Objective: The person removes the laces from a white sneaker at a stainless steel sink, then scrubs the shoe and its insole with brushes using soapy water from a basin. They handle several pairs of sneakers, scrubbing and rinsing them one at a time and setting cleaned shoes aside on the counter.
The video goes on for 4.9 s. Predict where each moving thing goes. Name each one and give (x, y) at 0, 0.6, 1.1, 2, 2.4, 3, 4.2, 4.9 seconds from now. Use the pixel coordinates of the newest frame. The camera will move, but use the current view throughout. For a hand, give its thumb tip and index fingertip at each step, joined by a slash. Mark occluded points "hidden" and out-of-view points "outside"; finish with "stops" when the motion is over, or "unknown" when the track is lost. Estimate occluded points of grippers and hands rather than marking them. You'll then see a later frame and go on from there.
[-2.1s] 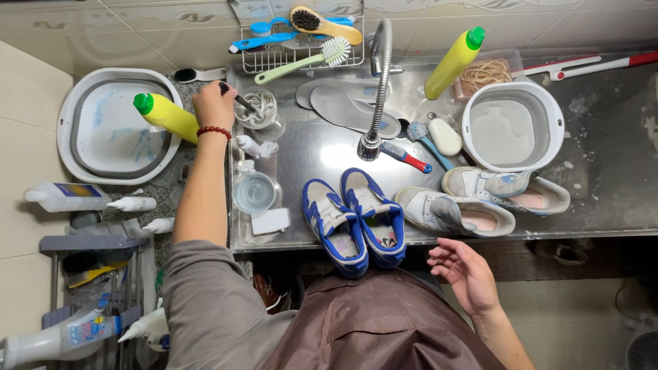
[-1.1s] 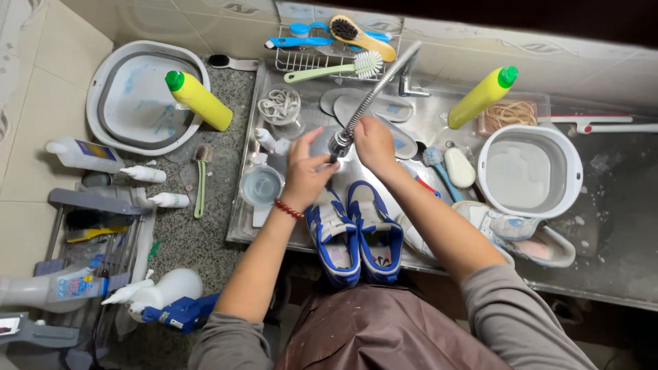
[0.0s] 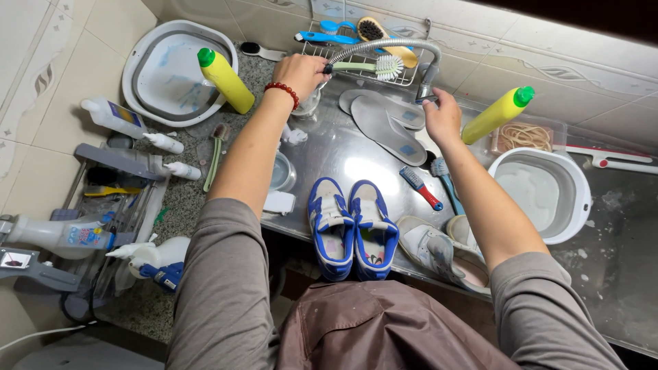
slim black brush: hidden hidden (313, 103) (302, 82) (296, 86) (308, 81) (282, 80) (286, 87)
flexible metal faucet: (378, 43) (379, 42) (375, 51) (400, 100) stops
left hand: (327, 76)/(328, 68) (324, 75)/(324, 71) (327, 90)/(328, 85) (296, 76)/(297, 75) (297, 81)/(294, 82) (302, 74)/(303, 73) (285, 82)/(281, 83) (286, 82)/(283, 85)
right hand: (426, 101)/(435, 89) (421, 119)/(436, 92) (414, 135)/(433, 100) (411, 176)/(417, 157) (428, 216)/(429, 197) (413, 242)/(411, 225) (417, 250)/(412, 235) (414, 254)/(407, 239)

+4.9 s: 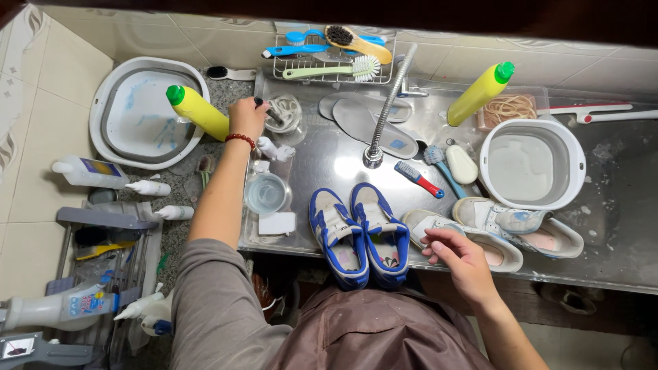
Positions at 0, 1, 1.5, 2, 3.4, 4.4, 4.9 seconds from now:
slim black brush: (269, 111) (259, 105) (261, 107) (268, 110) (273, 113) (281, 99) (279, 98)
left hand: (268, 106)/(266, 110) (260, 96)/(254, 99) (260, 99)/(257, 101) (267, 104)/(261, 108) (279, 115)/(274, 118) (280, 93)/(276, 98) (279, 94)/(274, 98)
right hand: (436, 246)/(426, 233) (438, 256)/(428, 243) (443, 258)/(433, 245) (442, 258)/(432, 245) (441, 263)/(432, 251) stops

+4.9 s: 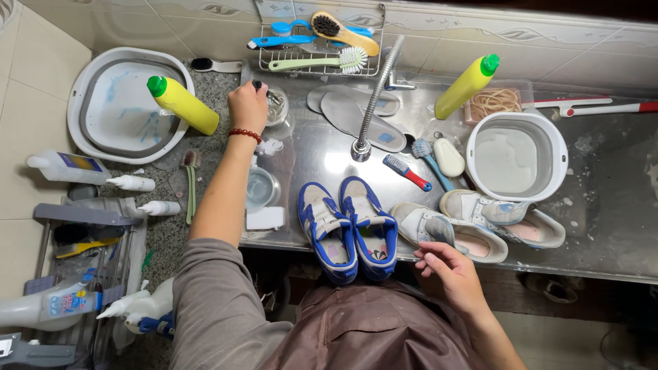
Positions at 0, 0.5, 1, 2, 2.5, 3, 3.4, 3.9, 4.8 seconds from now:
slim black brush: (265, 91) (270, 100) (264, 95) (253, 106) (256, 107) (246, 103) (252, 96) (254, 103) (251, 101)
left hand: (265, 87)/(260, 92) (272, 95)/(266, 99) (267, 91)/(264, 95) (257, 107)/(252, 108) (256, 101)/(251, 105) (248, 98)/(242, 103) (248, 87)/(243, 94) (251, 96)/(247, 101) (250, 96)/(245, 100)

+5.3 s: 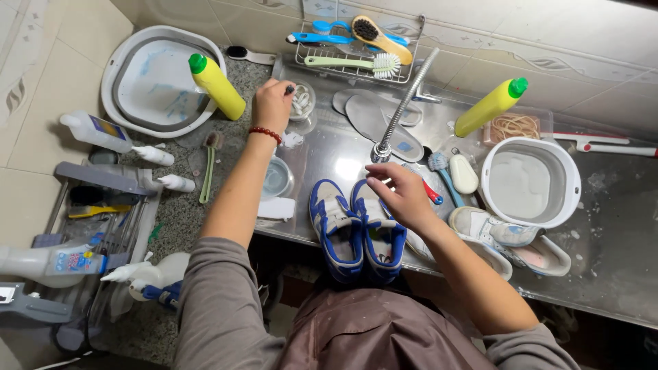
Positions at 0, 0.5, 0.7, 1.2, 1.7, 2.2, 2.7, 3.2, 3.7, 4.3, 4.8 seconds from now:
slim black brush: (290, 91) (291, 115) (309, 137) (331, 164) (347, 169) (326, 157) (326, 150) (328, 159) (324, 156) (312, 160) (366, 156)
flexible metal faucet: (405, 101) (405, 101) (405, 101) (405, 101) (402, 103) (388, 97) (390, 91) stops
grey insole: (381, 127) (381, 127) (381, 127) (381, 127) (381, 127) (381, 127) (387, 118) (375, 95) (371, 112) stops
grey insole: (380, 103) (380, 103) (380, 103) (380, 103) (380, 103) (380, 103) (375, 93) (368, 84) (358, 90) stops
left hand: (293, 90)/(292, 85) (289, 113)/(286, 109) (304, 136)/(303, 134) (324, 166)/(323, 166) (344, 169)/(340, 170) (325, 155)/(325, 157) (324, 152)/(323, 154) (323, 162)/(323, 164) (318, 160)/(317, 162) (299, 160)/(298, 161) (335, 150)/(332, 148)
right hand: (373, 183)/(371, 170) (419, 169)/(418, 159) (433, 139)/(437, 129) (435, 101)/(443, 93) (377, 157)/(378, 136) (349, 134)/(349, 122) (396, 133)/(410, 99) (401, 109)/(401, 101) (355, 135)/(354, 141) (334, 142)/(327, 143) (390, 147)/(391, 155)

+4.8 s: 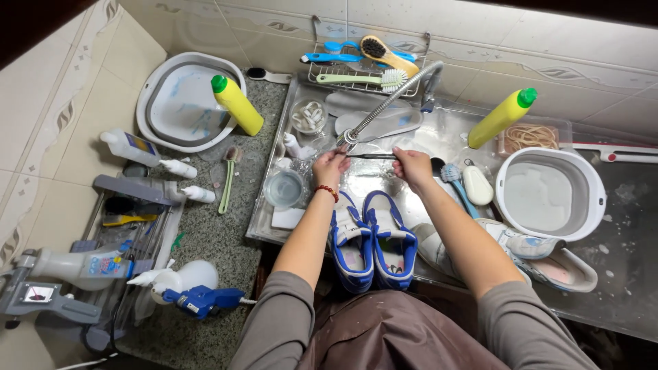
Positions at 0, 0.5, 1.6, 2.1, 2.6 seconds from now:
slim black brush: (370, 156) (401, 163) (344, 65) hidden hidden
left hand: (341, 150)/(339, 149) (349, 145)/(343, 123) (326, 190)/(319, 177) (325, 192)/(321, 182) (333, 178)/(328, 184)
right hand: (394, 147)/(394, 155) (419, 166)/(419, 162) (368, 52)/(366, 45) (369, 58)/(370, 55) (518, 91)/(528, 97)

